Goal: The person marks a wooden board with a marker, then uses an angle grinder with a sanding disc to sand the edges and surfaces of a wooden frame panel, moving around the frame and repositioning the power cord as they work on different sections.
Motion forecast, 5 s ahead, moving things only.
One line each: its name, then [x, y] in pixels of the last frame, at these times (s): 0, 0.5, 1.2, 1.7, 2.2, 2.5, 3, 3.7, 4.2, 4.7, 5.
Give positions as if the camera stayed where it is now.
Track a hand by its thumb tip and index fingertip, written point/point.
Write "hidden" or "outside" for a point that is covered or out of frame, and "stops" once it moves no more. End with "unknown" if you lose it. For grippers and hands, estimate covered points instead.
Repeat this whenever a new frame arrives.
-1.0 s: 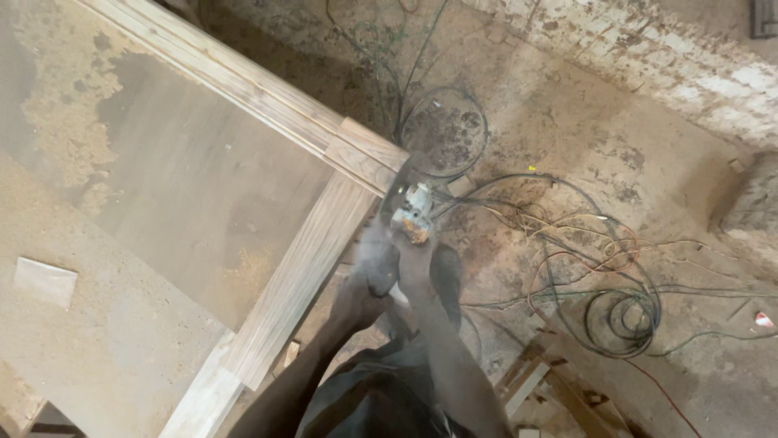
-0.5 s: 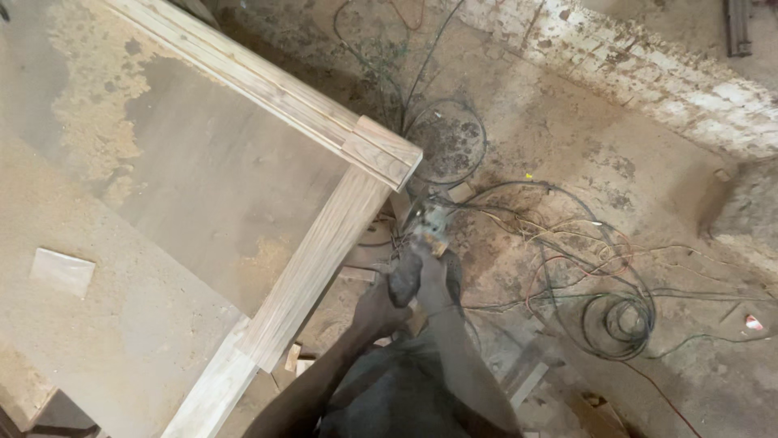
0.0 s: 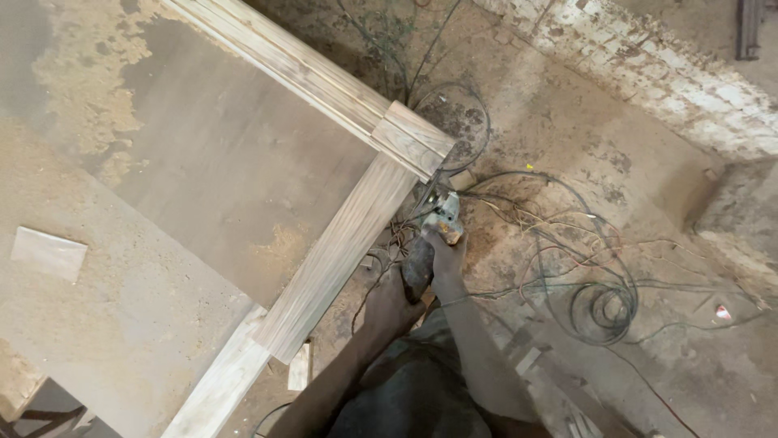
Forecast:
angle grinder with sanding disc: [435, 234] [434, 236] [453, 206] [423, 250] [431, 240] [428, 245] [456, 203] [445, 224] [439, 231] [455, 199] [430, 240]
left hand: [423, 301]/[399, 274] [429, 300]/[398, 276] [438, 265]/[416, 249] [411, 318]/[390, 294] [418, 308]/[394, 277] [413, 312]/[390, 277] [443, 264]/[414, 244] [430, 290]/[407, 263] [431, 304]/[404, 270] [443, 259]/[419, 241] [421, 309]/[396, 274]
right hand: [425, 227]/[443, 218] [424, 228]/[440, 217] [444, 195]/[462, 183] [412, 238]/[433, 225] [420, 233]/[441, 223] [417, 239]/[439, 225] [443, 191]/[460, 180] [434, 217]/[453, 206] [427, 229]/[450, 217] [444, 191]/[454, 179] [422, 231]/[439, 214]

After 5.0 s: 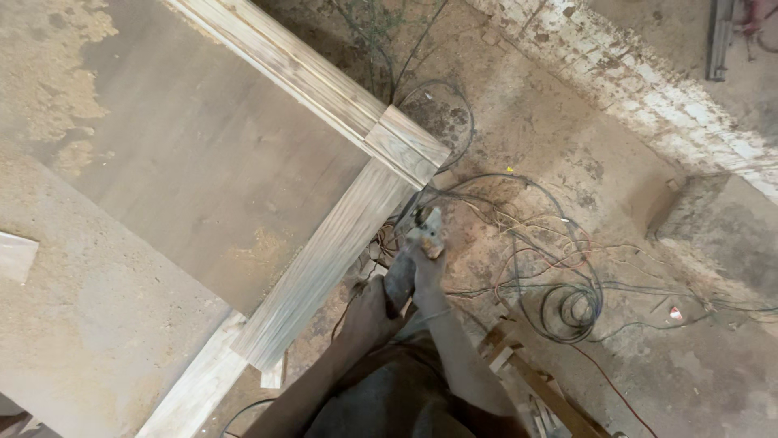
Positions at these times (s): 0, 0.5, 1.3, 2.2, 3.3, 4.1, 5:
angle grinder with sanding disc: [417, 247] [440, 239] [443, 225] [457, 242] [458, 216] [462, 221] [468, 210]
left hand: [405, 317]/[381, 280] [424, 315]/[396, 265] [420, 297]/[399, 251] [447, 313]/[425, 280] [503, 237]/[470, 221] [503, 234]/[477, 213] [541, 247]/[515, 225]
right hand: [409, 238]/[426, 221] [433, 233]/[434, 226] [433, 219]/[437, 212] [442, 235]/[470, 229] [455, 236]/[454, 207] [459, 242]/[456, 211] [468, 233]/[465, 211]

